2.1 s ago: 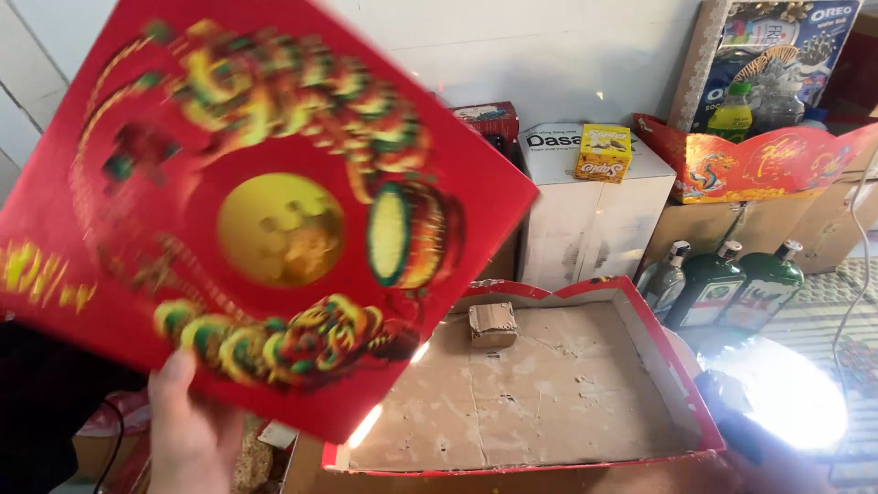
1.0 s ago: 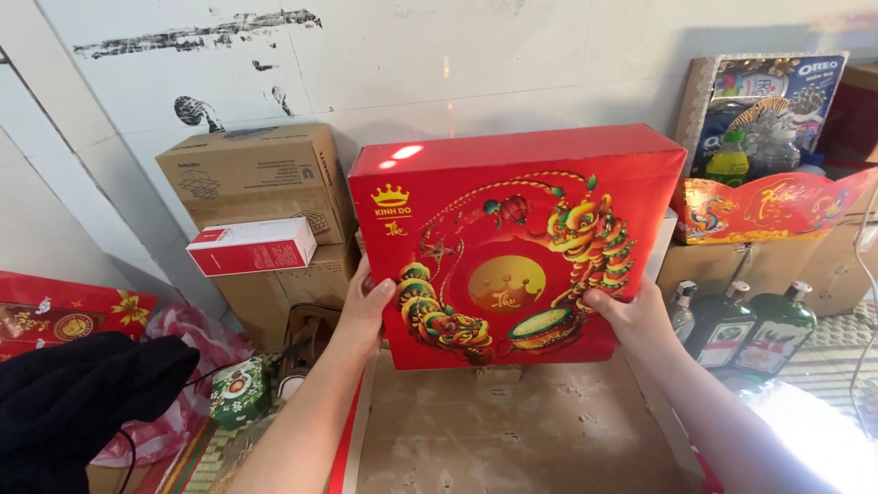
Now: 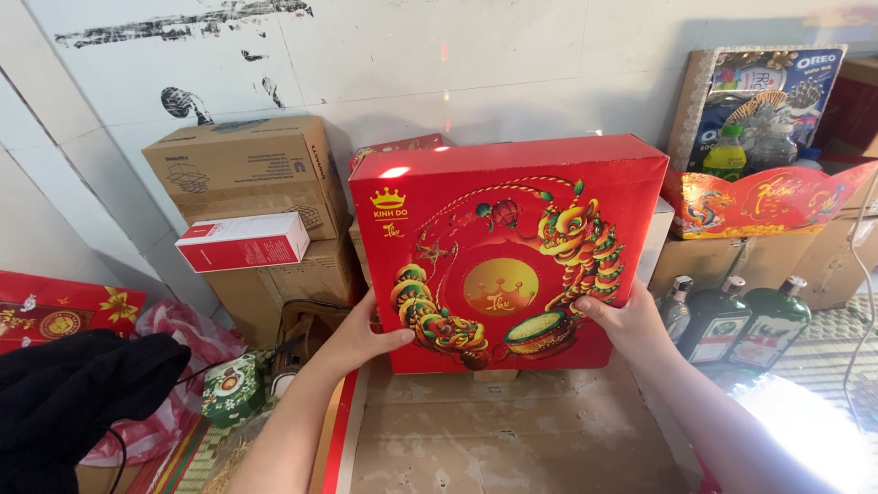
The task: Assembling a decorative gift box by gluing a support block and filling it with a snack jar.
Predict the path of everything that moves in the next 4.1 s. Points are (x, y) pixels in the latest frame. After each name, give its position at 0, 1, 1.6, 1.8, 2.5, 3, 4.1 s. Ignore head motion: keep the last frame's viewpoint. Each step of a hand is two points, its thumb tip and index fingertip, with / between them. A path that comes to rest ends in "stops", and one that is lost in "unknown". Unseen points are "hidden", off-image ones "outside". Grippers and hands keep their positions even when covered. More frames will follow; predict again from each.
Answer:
left hand: (417, 343)/(405, 283) (427, 379)/(414, 318) stops
right hand: (567, 296)/(585, 266) (565, 350)/(589, 312) (565, 350)/(583, 312) stops

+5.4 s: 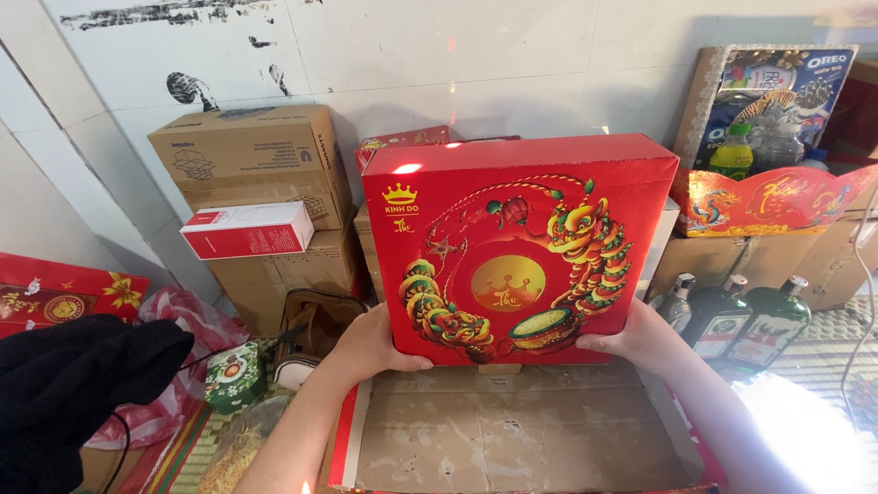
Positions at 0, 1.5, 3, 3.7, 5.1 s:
right hand: (573, 348)/(588, 301) (580, 330)/(594, 283) (571, 359)/(595, 280) (569, 365)/(596, 280) (575, 355)/(593, 285)

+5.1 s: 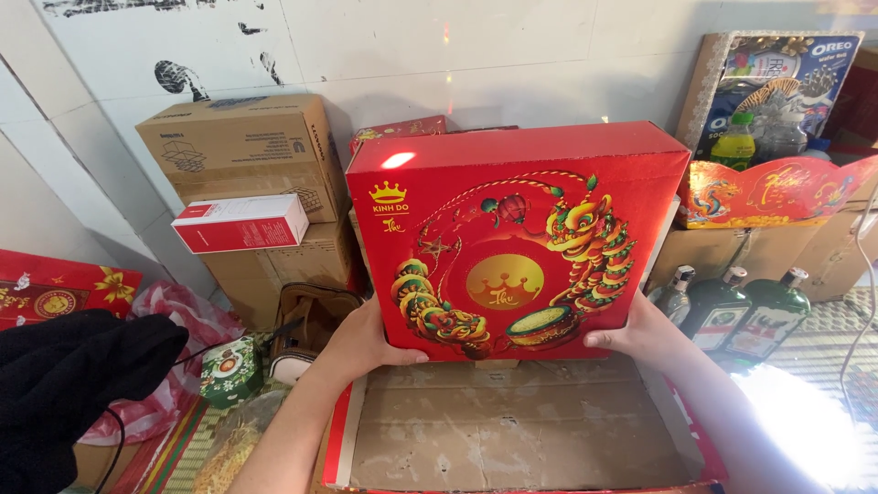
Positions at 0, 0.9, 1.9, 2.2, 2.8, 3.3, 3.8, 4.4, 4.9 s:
right hand: (575, 349)/(594, 277) (575, 350)/(583, 288) (572, 357)/(581, 290) (572, 358)/(582, 290) (573, 341)/(589, 286) (575, 329)/(588, 285) (579, 326)/(596, 274) (577, 330)/(614, 258) (579, 332)/(615, 258)

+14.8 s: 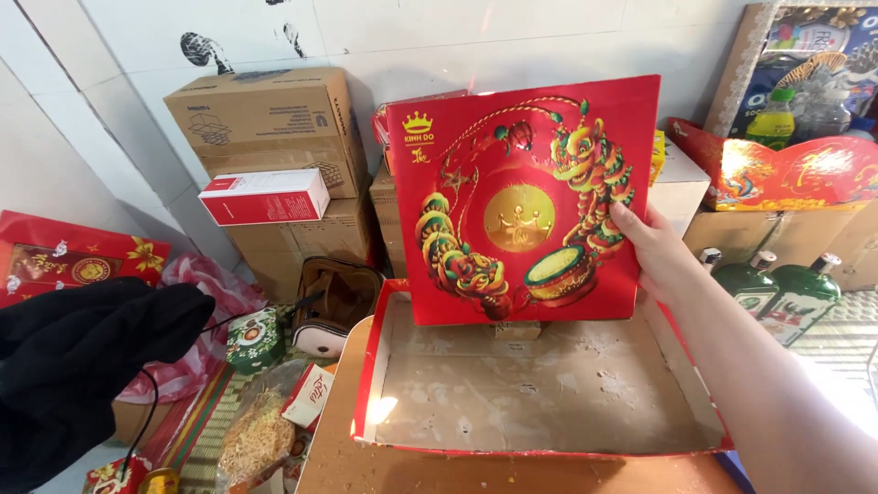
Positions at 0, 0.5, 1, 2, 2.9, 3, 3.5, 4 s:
blue hot glue gun: hidden hidden hidden hidden (854, 376) (820, 349) (610, 351) (605, 347)
right hand: (605, 203)/(601, 196) (594, 185)/(591, 196) (589, 185)/(589, 197) (827, 357)/(804, 341) (826, 412)/(817, 370) (780, 381)/(767, 364) (601, 380)/(627, 401) (597, 376)/(627, 397)

